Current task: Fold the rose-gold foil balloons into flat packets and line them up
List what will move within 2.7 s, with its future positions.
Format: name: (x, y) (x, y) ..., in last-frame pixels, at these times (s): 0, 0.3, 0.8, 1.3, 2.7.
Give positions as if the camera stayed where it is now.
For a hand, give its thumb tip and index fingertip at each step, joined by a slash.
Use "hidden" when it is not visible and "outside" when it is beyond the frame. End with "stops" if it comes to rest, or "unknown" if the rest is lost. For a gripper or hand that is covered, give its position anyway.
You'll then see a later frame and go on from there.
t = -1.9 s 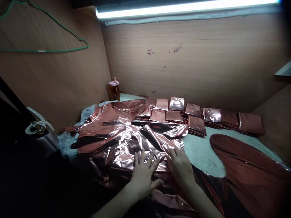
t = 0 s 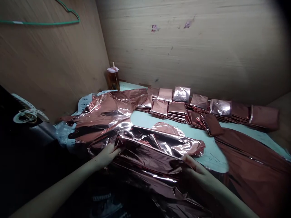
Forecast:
rose-gold foil balloon: (149, 157) (150, 155) (157, 158) (151, 156) (153, 171)
left hand: (125, 148)/(124, 151) (127, 145)/(124, 142) (160, 179)/(156, 152) (157, 182)/(154, 152) (146, 166)/(153, 166)
right hand: (181, 166)/(181, 167) (175, 154)/(178, 155) (181, 156)/(185, 150) (156, 169)/(154, 153) (164, 201)/(154, 179)

